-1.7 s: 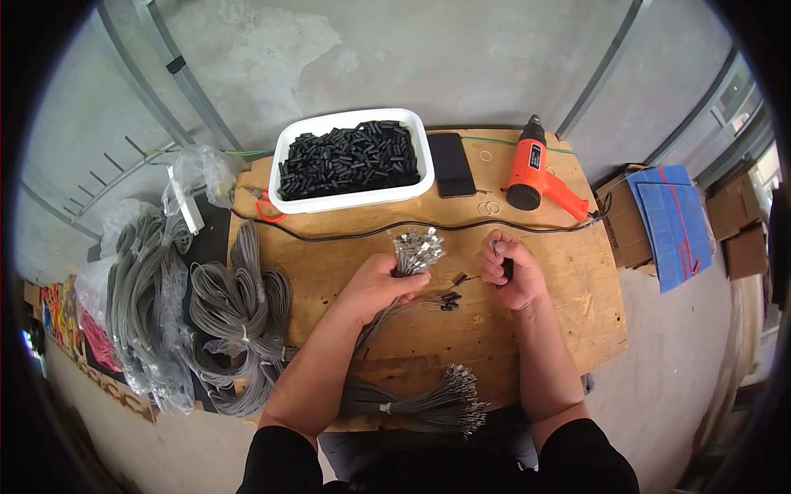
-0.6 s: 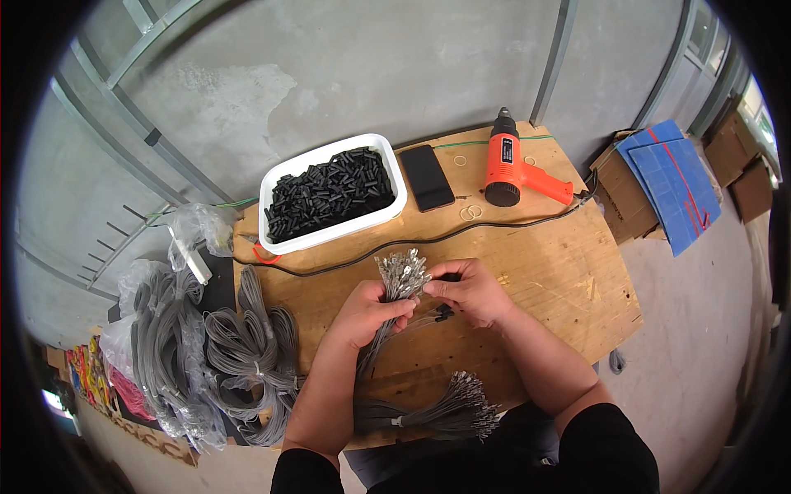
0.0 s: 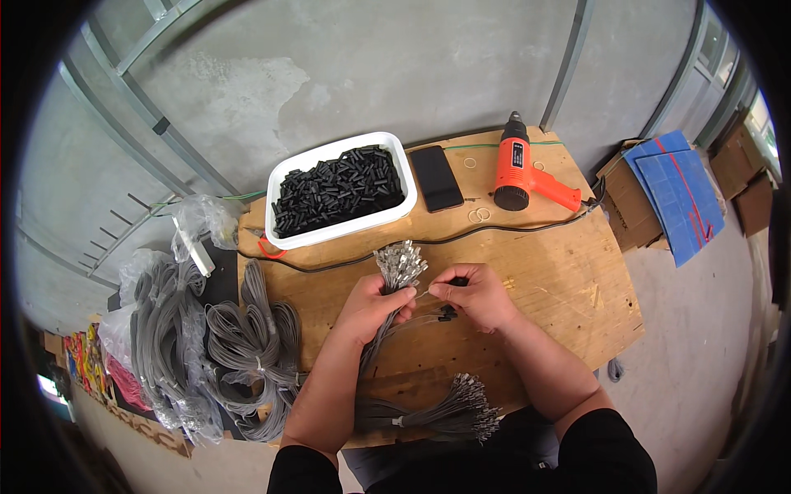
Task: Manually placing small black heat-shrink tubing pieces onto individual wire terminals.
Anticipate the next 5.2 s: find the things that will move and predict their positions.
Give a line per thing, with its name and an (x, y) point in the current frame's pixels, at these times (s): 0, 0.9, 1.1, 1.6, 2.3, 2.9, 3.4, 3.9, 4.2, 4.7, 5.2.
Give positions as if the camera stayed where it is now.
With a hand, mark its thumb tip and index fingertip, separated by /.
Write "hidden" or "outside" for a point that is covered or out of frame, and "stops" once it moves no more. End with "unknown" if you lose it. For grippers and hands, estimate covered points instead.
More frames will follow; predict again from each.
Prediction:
bundle of grey wires with metal terminals: (398, 272) (396, 268) (394, 267) (396, 268) (400, 270) (402, 271) (404, 274) (415, 277) (430, 270) (409, 269) (415, 278)
handful of black heat-shrink tubing pieces: (457, 282) (463, 291) (461, 277) (462, 278) (463, 280) (463, 288) (464, 298) (486, 260) (489, 260) (481, 276) (456, 280)
left hand: (413, 291)/(412, 289) (412, 288)/(409, 289) (412, 285)/(408, 288) (414, 285)/(409, 291) (418, 290)/(413, 295) (416, 289)/(415, 293) (418, 293)/(419, 295) (428, 299)/(427, 295) (440, 291)/(439, 290) (423, 288)/(424, 282) (432, 301)/(429, 295)
right hand: (434, 286)/(435, 289) (450, 276)/(437, 267) (446, 276)/(441, 271) (441, 279)/(437, 273) (440, 286)/(436, 279) (455, 267)/(443, 273) (447, 278)/(439, 283) (488, 237)/(472, 240) (486, 235)/(475, 236) (463, 256)/(460, 256) (434, 286)/(433, 286)

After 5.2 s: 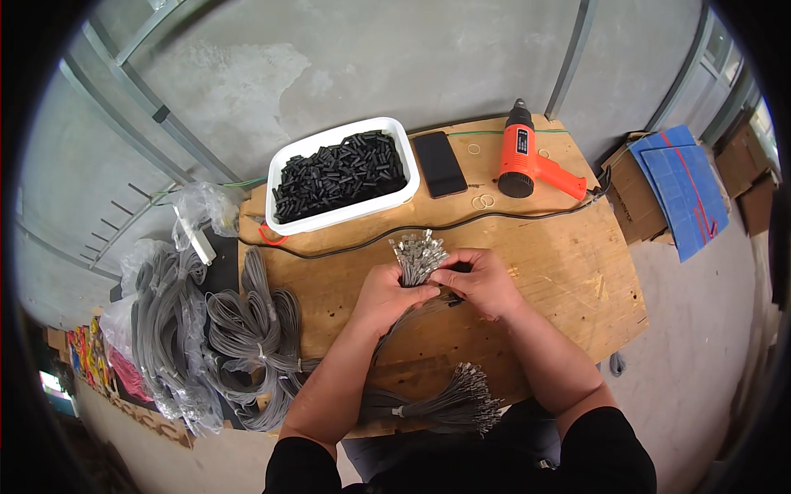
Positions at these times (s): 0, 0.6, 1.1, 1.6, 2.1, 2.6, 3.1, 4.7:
bundle of grey wires with metal terminals: (417, 264) (413, 261) (405, 255) (411, 256) (409, 256) (402, 255) (405, 253) (413, 261)
handful of black heat-shrink tubing pieces: (459, 267) (469, 263) (482, 254) (476, 264) (477, 266) (471, 259) (470, 261) (466, 282)
left hand: (434, 289)/(431, 282) (428, 285)/(427, 279) (421, 276)/(420, 277) (427, 274)/(424, 282) (424, 274)/(423, 278) (420, 272)/(417, 276) (421, 272)/(420, 276) (428, 280)/(427, 284)
right hand: (436, 273)/(435, 273) (446, 267)/(450, 268) (481, 232)/(461, 233) (475, 235)/(461, 246) (469, 241)/(461, 243) (453, 261)/(450, 252) (448, 265)/(446, 256) (454, 258)/(445, 265)

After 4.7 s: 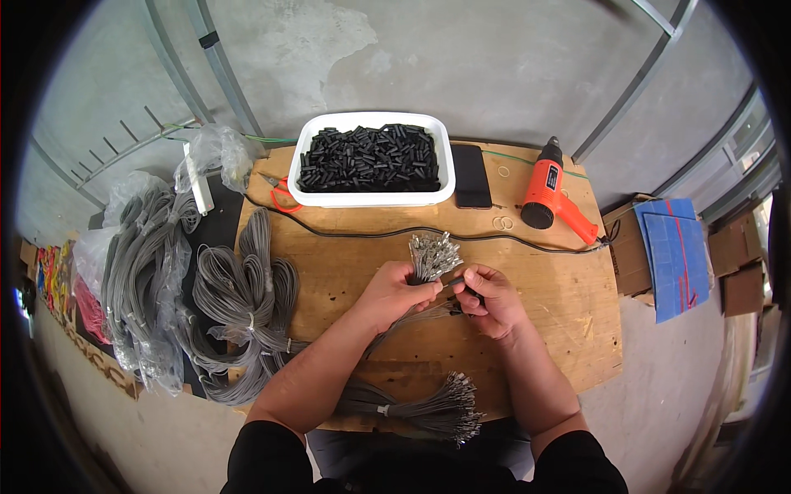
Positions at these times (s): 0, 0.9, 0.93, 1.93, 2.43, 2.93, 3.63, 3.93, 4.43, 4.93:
handful of black heat-shrink tubing pieces: (476, 295) (485, 292) (483, 292) (479, 275) (475, 278) (500, 269) (493, 276) (491, 286) (486, 285) (484, 278)
right hand: (470, 270)/(459, 274) (478, 262)/(468, 265) (474, 264)/(466, 266) (457, 271)/(452, 268) (455, 276)/(452, 276) (508, 252)/(500, 245) (491, 256)/(485, 247) (483, 262)/(476, 258) (482, 264)/(479, 264) (468, 273)/(465, 267)

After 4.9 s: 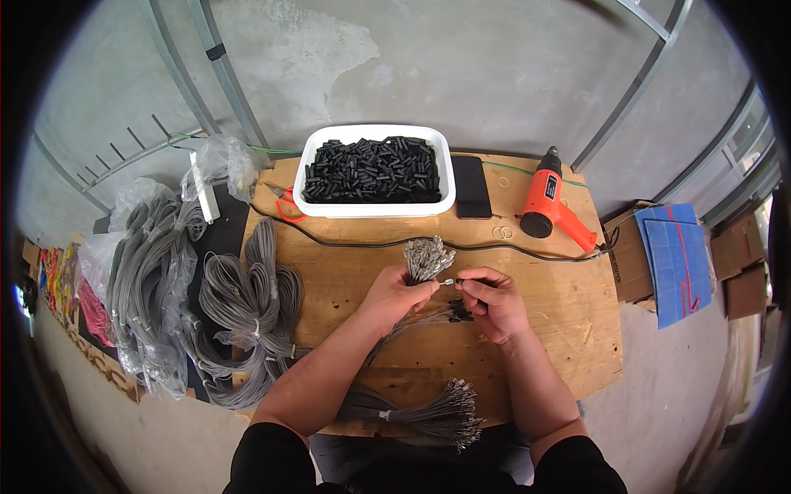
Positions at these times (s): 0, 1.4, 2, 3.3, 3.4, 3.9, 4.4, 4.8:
right hand: (468, 282)/(465, 276) (465, 281)/(462, 277) (469, 279)/(464, 283) (463, 282)/(460, 277) (460, 284)/(459, 279) (458, 283)/(457, 284) (454, 291)/(456, 290) (455, 292)/(455, 292)

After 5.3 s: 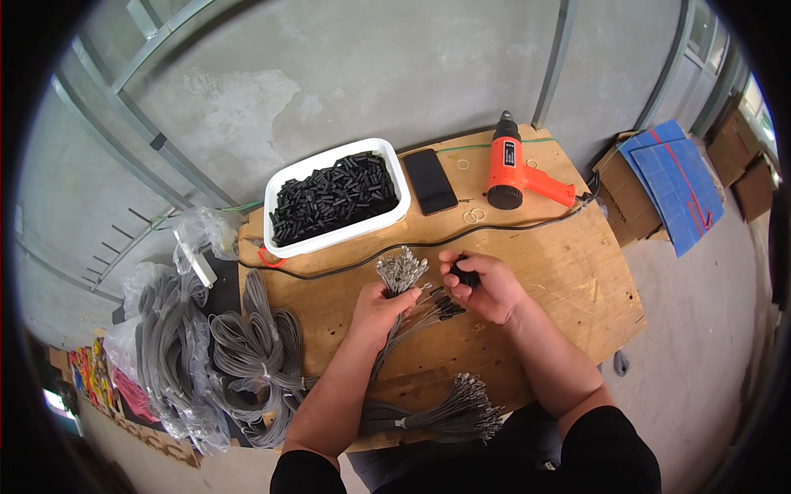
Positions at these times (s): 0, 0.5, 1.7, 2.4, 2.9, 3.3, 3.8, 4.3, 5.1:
handful of black heat-shrink tubing pieces: (466, 274) (463, 278) (461, 275) (463, 275) (463, 276) (465, 277) (467, 277) (466, 277) (461, 290)
right hand: (459, 258)/(447, 259) (459, 259)/(448, 258) (443, 284)/(441, 276) (442, 285)/(440, 277) (443, 284)/(439, 275) (442, 285)/(439, 276) (444, 284)/(440, 277) (443, 283)/(439, 275) (448, 276)/(441, 282)

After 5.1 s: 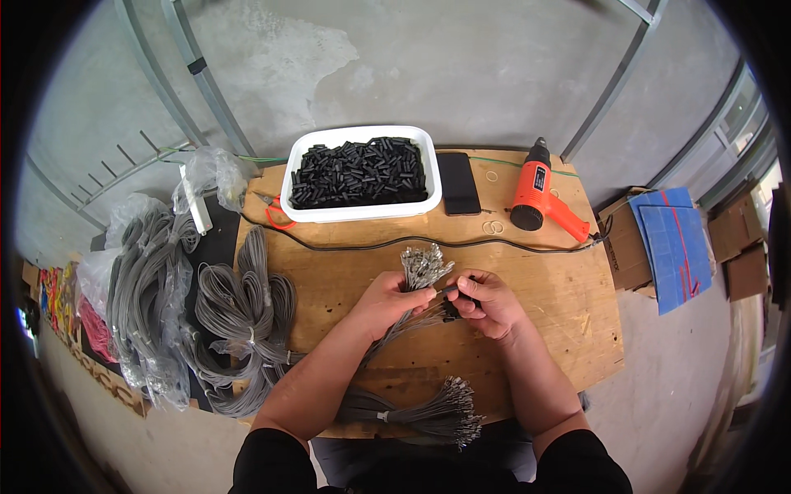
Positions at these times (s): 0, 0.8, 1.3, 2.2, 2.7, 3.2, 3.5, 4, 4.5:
handful of black heat-shrink tubing pieces: (471, 295) (480, 277) (479, 277) (493, 274) (485, 282) (478, 285) stops
right hand: (462, 278)/(453, 283) (466, 278)/(459, 276) (457, 278)/(455, 280) (495, 255)/(481, 247) (478, 261)/(472, 260) (472, 266)/(466, 261) (465, 275)/(461, 268) (455, 281)/(455, 274) (454, 279)/(453, 273)

